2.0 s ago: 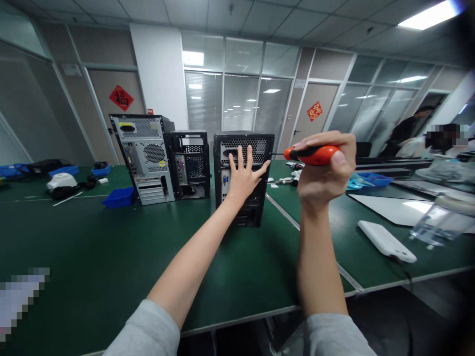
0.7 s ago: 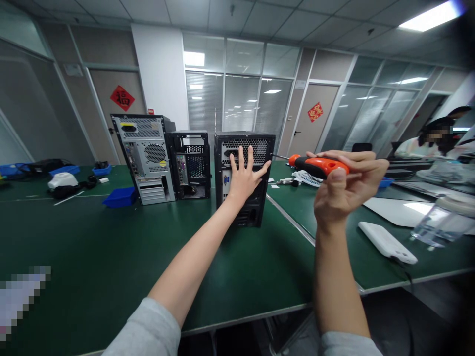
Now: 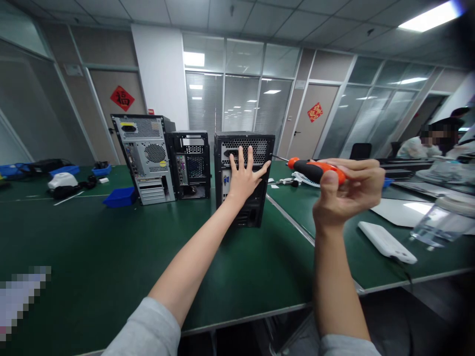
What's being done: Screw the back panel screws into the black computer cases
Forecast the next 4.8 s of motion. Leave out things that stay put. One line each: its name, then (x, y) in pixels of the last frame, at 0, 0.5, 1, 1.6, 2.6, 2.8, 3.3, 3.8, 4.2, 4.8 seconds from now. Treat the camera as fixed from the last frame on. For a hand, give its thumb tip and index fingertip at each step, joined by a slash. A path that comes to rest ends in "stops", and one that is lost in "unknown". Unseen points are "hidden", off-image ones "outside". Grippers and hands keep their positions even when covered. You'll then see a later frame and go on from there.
orange and black screwdriver: (308, 169) (308, 166) (312, 161) (309, 159) (305, 156) stops
right hand: (326, 174)/(336, 180) (317, 165)/(341, 175) (328, 151)/(350, 158) (312, 154)/(305, 155) (307, 155)/(311, 161) (329, 161)/(316, 158) (333, 161)/(332, 148) (326, 160)/(325, 148) (319, 156)/(304, 152) (318, 154)/(301, 150)

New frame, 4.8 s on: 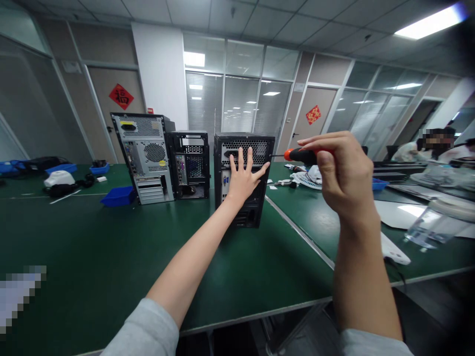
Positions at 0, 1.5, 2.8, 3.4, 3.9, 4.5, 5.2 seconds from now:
orange and black screwdriver: (304, 156) (306, 157) (309, 162) (311, 162) (310, 165) (308, 162) (305, 160)
right hand: (319, 156)/(302, 152) (312, 154)/(320, 152) (327, 148)/(341, 172) (358, 152)/(343, 176) (347, 145)/(316, 153) (316, 153)/(306, 157) (306, 162)/(317, 181)

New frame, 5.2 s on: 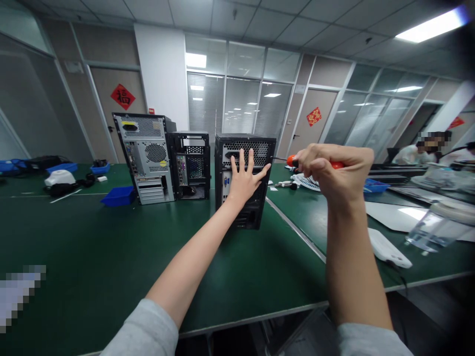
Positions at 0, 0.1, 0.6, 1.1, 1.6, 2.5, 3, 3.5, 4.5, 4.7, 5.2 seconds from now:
right hand: (308, 164)/(319, 183) (308, 163)/(321, 183) (331, 170)/(318, 177) (334, 164)/(319, 160) (334, 161)/(325, 149) (333, 158)/(325, 148) (328, 156)/(324, 148) (330, 155)/(328, 150) (329, 155)/(335, 160) (330, 156)/(338, 162) (331, 157)/(342, 167)

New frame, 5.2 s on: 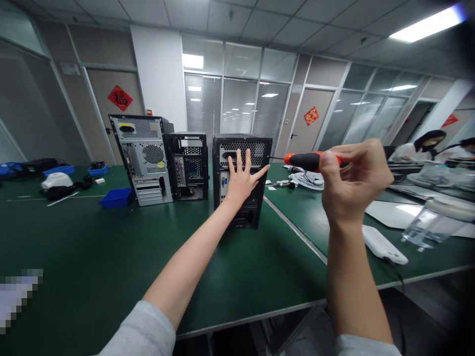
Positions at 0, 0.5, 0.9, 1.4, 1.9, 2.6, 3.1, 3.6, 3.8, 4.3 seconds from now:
right hand: (324, 156)/(334, 166) (319, 159)/(334, 164) (324, 152)/(333, 158) (312, 152)/(307, 149) (312, 158)/(309, 167) (306, 152)/(316, 159) (339, 158)/(324, 149) (345, 155)/(330, 144) (342, 156)/(326, 143) (333, 158)/(324, 145)

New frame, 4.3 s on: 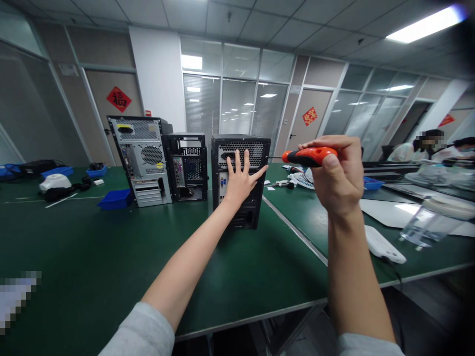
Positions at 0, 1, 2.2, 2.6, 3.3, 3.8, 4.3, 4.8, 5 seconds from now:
orange and black screwdriver: (302, 157) (300, 159) (303, 158) (300, 159) (297, 159) (298, 158) (293, 160) stops
right hand: (329, 159)/(320, 146) (316, 161)/(320, 151) (315, 154)/(328, 163) (311, 151)/(323, 164) (305, 148)/(321, 167) (308, 146)/(318, 149) (291, 156)/(285, 159) (295, 161)/(297, 172) (318, 163)/(299, 171)

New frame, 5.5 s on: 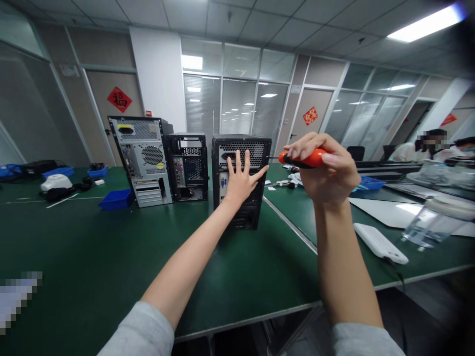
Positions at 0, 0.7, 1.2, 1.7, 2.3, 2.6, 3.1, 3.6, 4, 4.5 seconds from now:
orange and black screwdriver: (297, 158) (299, 153) (301, 152) (301, 154) (300, 155) (300, 156) (302, 158) (304, 160) (307, 161) (303, 163)
right hand: (329, 155)/(307, 162) (330, 148)/(311, 146) (328, 149)/(313, 142) unknown

